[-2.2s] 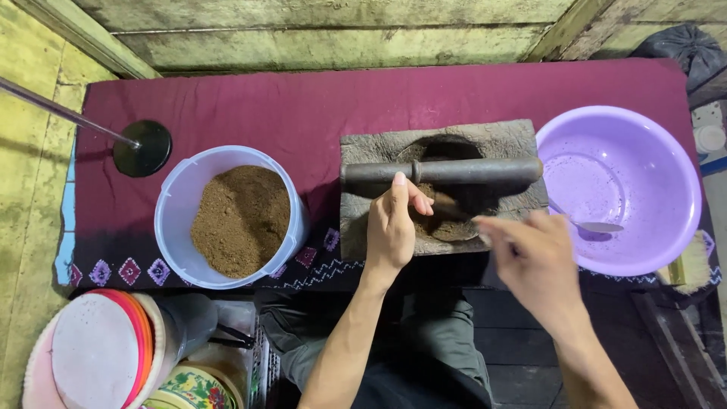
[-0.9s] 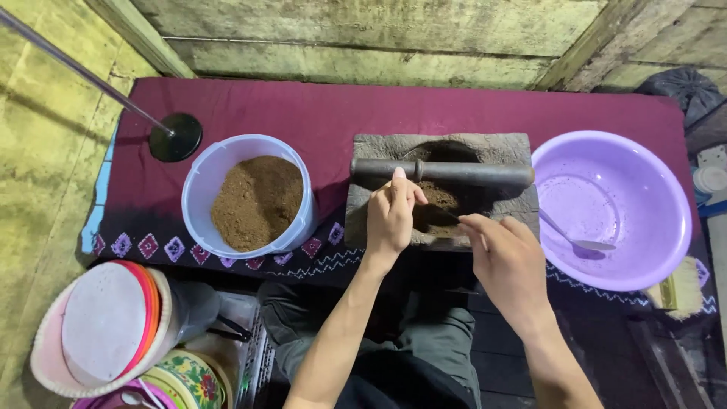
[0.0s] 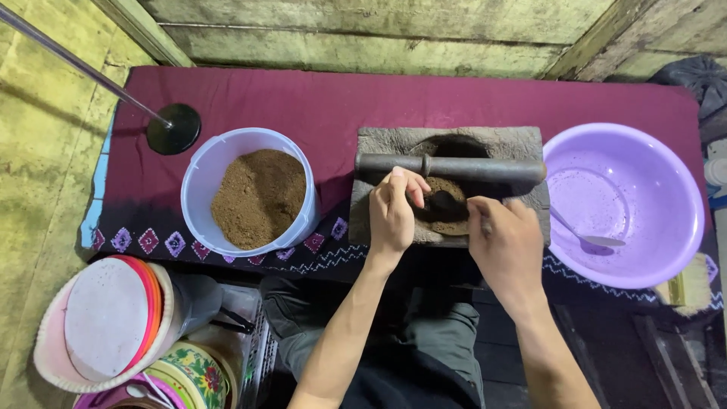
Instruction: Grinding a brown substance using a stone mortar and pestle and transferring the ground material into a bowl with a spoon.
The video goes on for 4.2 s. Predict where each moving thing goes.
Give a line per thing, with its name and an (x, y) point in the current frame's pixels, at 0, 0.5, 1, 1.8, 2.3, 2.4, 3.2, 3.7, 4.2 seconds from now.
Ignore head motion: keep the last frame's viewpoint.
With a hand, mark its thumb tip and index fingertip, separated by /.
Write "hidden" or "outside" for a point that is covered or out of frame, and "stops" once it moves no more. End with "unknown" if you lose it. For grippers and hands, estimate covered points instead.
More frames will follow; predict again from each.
metal spoon: (457, 207) (460, 222) (473, 217) (248, 205) (228, 197) (236, 197) (248, 197) (255, 197) (255, 197)
left hand: (396, 168)/(417, 209) (404, 164)/(427, 200) (392, 167)/(420, 185) (244, 205)/(248, 186) (231, 192)/(229, 193) (231, 197)/(234, 195) (271, 236)/(247, 176) (429, 209)/(423, 148) (460, 205)/(435, 149)
right hand: (478, 209)/(471, 205) (472, 227)/(471, 224) (503, 214)/(513, 203) (264, 187)/(251, 175) (246, 187)/(209, 180) (253, 191)/(223, 185) (297, 214)/(283, 204) (460, 180)/(462, 149) (485, 202)/(501, 158)

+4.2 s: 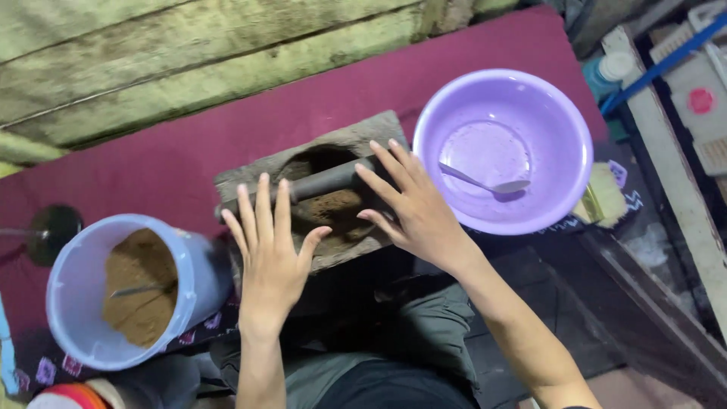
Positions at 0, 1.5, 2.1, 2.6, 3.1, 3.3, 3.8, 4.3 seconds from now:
metal spoon: (486, 186) hidden (480, 185) (484, 177) (505, 177) (492, 177) (413, 223) (339, 209)
left hand: (329, 229)/(283, 181) (457, 178)/(464, 180) (455, 182)/(465, 173) (457, 182)/(467, 173) (490, 173)/(499, 160) (473, 200)/(470, 178) (268, 210)/(285, 201) (235, 210)/(284, 215)
right hand: (359, 211)/(352, 166) (482, 191)/(479, 188) (490, 191)/(488, 189) (492, 186)/(488, 176) (499, 173)/(498, 166) (490, 171)/(500, 168) (426, 232)/(427, 237) (351, 216)/(357, 223)

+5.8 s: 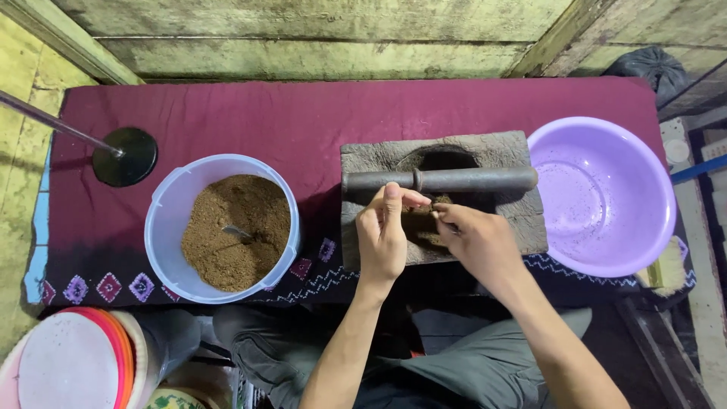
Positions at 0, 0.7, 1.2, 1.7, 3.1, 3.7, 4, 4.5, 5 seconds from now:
metal spoon: (436, 212) (463, 220) (475, 218) (481, 219) (475, 219) (486, 224) (491, 223) (493, 228) (494, 231)
right hand: (437, 222)/(446, 226) (469, 227)/(477, 235) (488, 220)/(477, 204) (499, 228)/(492, 215) (504, 215)/(491, 222) (515, 216)/(501, 223) (521, 213)/(506, 223) (525, 213)/(514, 223) (527, 215)/(517, 226)

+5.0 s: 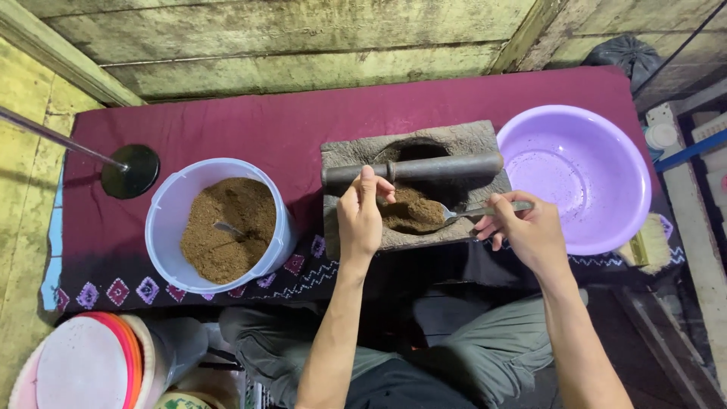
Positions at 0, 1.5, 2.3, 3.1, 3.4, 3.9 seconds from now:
metal spoon: (466, 214) (635, 160) (580, 192) (587, 182) (583, 180) (599, 188)
left hand: (366, 168)/(394, 194) (475, 145)/(551, 117) (536, 166)/(546, 141) (527, 173)/(530, 155) (528, 172)/(534, 155) (540, 176)/(550, 158)
right hand: (494, 196)/(486, 207) (684, 138)/(664, 157) (589, 204)/(582, 196) (594, 197)/(588, 189) (592, 197)/(586, 190) (620, 198)/(616, 196)

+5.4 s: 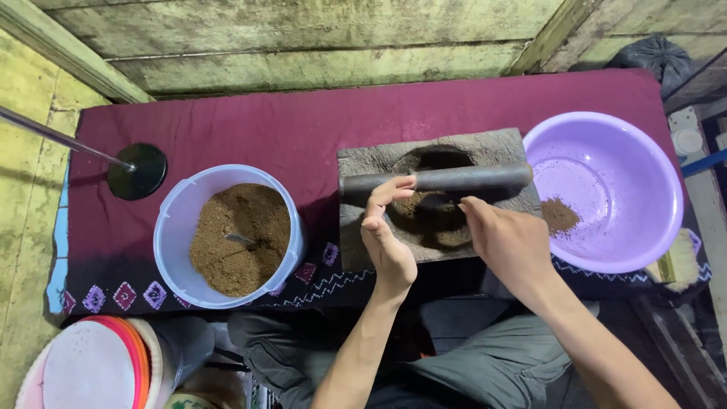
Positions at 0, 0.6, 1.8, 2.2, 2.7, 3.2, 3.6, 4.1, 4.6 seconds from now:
metal spoon: (453, 201) hidden (440, 203) (454, 205) (452, 218) (463, 213) (462, 209) (473, 224) (470, 217)
left hand: (361, 222)/(413, 198) (358, 221)/(414, 201) (360, 215)/(416, 203) (362, 218)/(419, 205) (366, 216)/(422, 207) (367, 217)/(425, 206) (368, 212)/(424, 207) (367, 205)/(425, 207) (367, 194)/(425, 201)
right hand: (472, 212)/(466, 207) (449, 219)/(432, 214) (466, 218)/(455, 213) (478, 217)/(480, 219) (469, 232)/(470, 228) (481, 224)/(479, 216) (483, 211)/(483, 214) (479, 215)/(479, 227) (492, 202)/(485, 213)

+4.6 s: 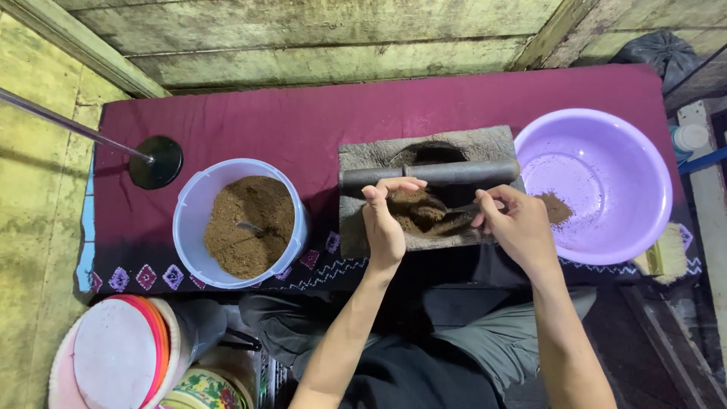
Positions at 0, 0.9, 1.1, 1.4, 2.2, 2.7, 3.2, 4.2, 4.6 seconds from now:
metal spoon: (460, 209) (481, 216) (483, 216) (483, 214) (498, 208) (595, 198) (703, 220) (640, 205) (641, 195)
left hand: (362, 187)/(416, 193) (362, 188)/(415, 195) (363, 186)/(416, 195) (364, 183)/(416, 196) (347, 205)/(390, 163) (452, 182)/(521, 148) (567, 166)/(613, 158) (640, 206)/(633, 193) (577, 227)/(596, 183)
right hand: (480, 195)/(474, 205) (516, 197)/(505, 205) (516, 197)/(505, 206) (517, 196)/(505, 204) (539, 185)/(524, 193) (649, 172)/(629, 186) outside (665, 219)/(654, 216) (671, 217)/(666, 212)

